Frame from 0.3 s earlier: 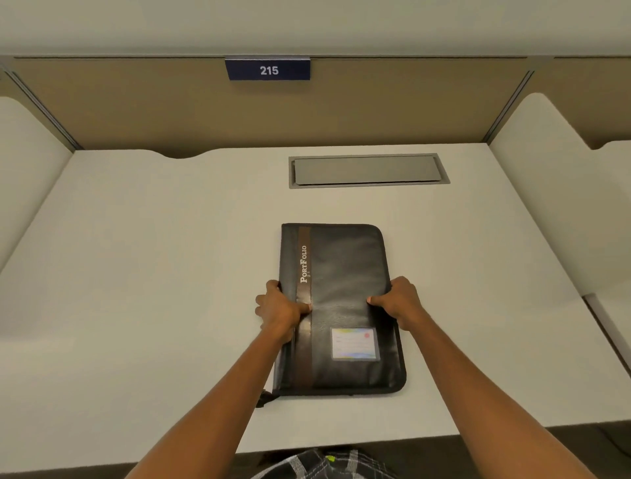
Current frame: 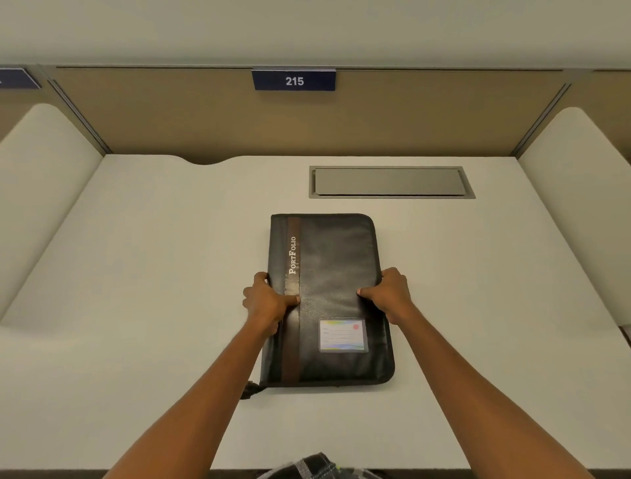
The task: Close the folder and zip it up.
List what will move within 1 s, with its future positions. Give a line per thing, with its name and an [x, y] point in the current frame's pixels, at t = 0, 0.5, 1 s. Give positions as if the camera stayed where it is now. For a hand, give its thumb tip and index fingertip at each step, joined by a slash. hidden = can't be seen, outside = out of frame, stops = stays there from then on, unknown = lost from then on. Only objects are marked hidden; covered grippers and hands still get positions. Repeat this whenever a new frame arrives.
black zippered portfolio folder: [326, 294] [267, 247] [258, 241]
left hand: [298, 297]/[267, 276] [241, 249]/[219, 233] [236, 242]/[214, 232]
right hand: [349, 290]/[372, 280] [294, 246]/[315, 238] [286, 239]/[305, 228]

